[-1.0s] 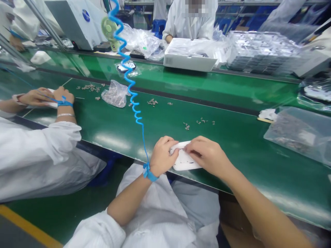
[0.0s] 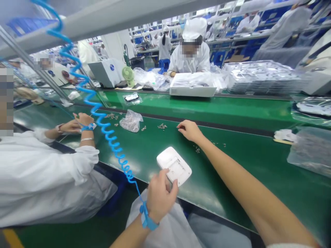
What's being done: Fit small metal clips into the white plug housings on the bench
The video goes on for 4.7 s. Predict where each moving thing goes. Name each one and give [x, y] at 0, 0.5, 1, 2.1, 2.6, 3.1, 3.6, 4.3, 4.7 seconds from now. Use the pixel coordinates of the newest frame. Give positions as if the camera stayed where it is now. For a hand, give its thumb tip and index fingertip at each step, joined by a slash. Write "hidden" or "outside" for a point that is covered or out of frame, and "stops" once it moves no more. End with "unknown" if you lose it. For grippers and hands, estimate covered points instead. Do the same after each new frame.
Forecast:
small metal clip: hidden hidden [172, 133] [177, 131] stops
left hand: [170, 177]/[167, 170] [154, 150]/[153, 149] [167, 138]/[166, 133] [174, 132]/[175, 131] [174, 132]/[178, 132] [176, 133]/[178, 133] [176, 130]/[178, 130] [176, 131]/[178, 130] [177, 133]/[178, 134]
right hand: [179, 129]/[177, 129] [166, 130]/[164, 132] [172, 131]/[172, 130] [178, 131]/[179, 130] [180, 131]/[181, 131] [180, 132]/[181, 133] [180, 130]/[182, 129] [176, 131]/[180, 132] [179, 130]/[180, 129]

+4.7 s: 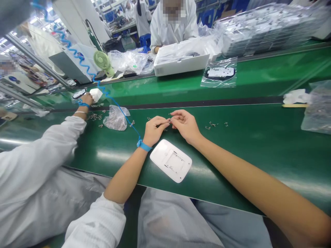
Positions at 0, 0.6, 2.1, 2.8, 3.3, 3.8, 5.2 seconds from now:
white plug housing: [171, 161] [171, 161] [182, 173] [184, 173] [190, 177] [187, 177] [184, 173]
small metal clip: [170, 121] [176, 128] [179, 158] [184, 163] [192, 170] [193, 172] [184, 165]
left hand: [169, 123]/[170, 124] [167, 132]/[168, 125] [174, 160]/[177, 162] [173, 161]/[177, 161] [189, 173]/[192, 172] [183, 176]/[187, 172] [179, 166]/[178, 163]
right hand: [171, 120]/[172, 117] [178, 129]/[176, 131] [188, 162]/[182, 163] [190, 165]/[189, 170] [202, 172]/[192, 174] [198, 171]/[195, 174] [190, 163]/[186, 167]

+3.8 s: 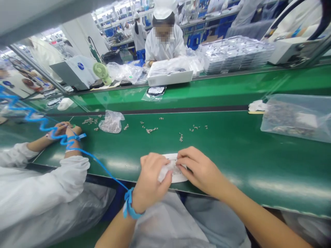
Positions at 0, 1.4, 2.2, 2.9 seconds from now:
small metal clip: [176, 163] [171, 159] stops
left hand: [168, 167]/[171, 163] [167, 161]/[166, 159] stops
right hand: [180, 161]/[178, 164] [176, 158]/[172, 161] [176, 158]/[171, 157] [176, 160]/[172, 161]

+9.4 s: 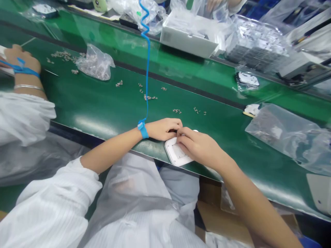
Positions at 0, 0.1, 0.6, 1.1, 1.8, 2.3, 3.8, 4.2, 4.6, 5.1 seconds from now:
white plug housing: [181, 150] [181, 151] [183, 149] [182, 147] [182, 148] [183, 147] [144, 135] [144, 135] [144, 135] [153, 140]
small metal clip: hidden hidden hidden hidden hidden hidden hidden [148, 93] [156, 109] [157, 132]
left hand: [175, 134]/[179, 139] [175, 133]/[178, 139] [176, 139]/[179, 138] [174, 137]/[177, 136] [175, 140]/[176, 138] [174, 140]/[175, 137] [138, 91]/[141, 91] [138, 90]/[140, 95] [153, 107]/[153, 110] [150, 133]/[151, 125]
right hand: [181, 142]/[180, 143] [181, 142]/[181, 143] [182, 138]/[181, 139] [181, 142]/[180, 144] [182, 139]/[182, 143] [185, 142]/[182, 144] [155, 94]/[151, 95] [152, 93]/[148, 92] [162, 112]/[156, 115] [161, 134]/[156, 135]

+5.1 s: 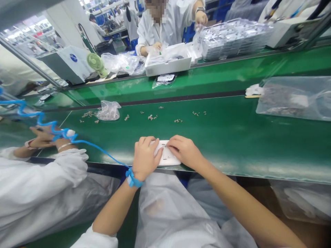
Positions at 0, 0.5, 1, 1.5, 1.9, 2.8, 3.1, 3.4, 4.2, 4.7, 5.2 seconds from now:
white plug housing: [165, 153] [166, 153] [165, 153] [165, 153] [166, 153] [165, 153] [166, 153] [165, 152] [126, 136] stops
white plug housing: hidden hidden hidden hidden hidden hidden hidden hidden outside [215, 139] [215, 147]
small metal clip: hidden hidden hidden hidden hidden hidden hidden hidden hidden [205, 109] [214, 128]
left hand: [161, 147]/[160, 141] [161, 148]/[161, 142] [161, 147]/[161, 142] [164, 149]/[161, 146] [163, 147]/[160, 147] [164, 151]/[161, 144] [164, 154]/[161, 142] [161, 153]/[161, 140] [172, 126]/[175, 124] [213, 144]/[211, 128] [200, 137]/[202, 138]
right hand: [170, 146]/[167, 148] [169, 145]/[166, 148] [169, 146]/[166, 149] [169, 146]/[166, 149] [170, 146]/[166, 149] [171, 148]/[166, 148] [172, 146]/[165, 144] [170, 145]/[165, 143] [303, 146]/[325, 144] [212, 108]/[206, 112] [215, 127]/[214, 129]

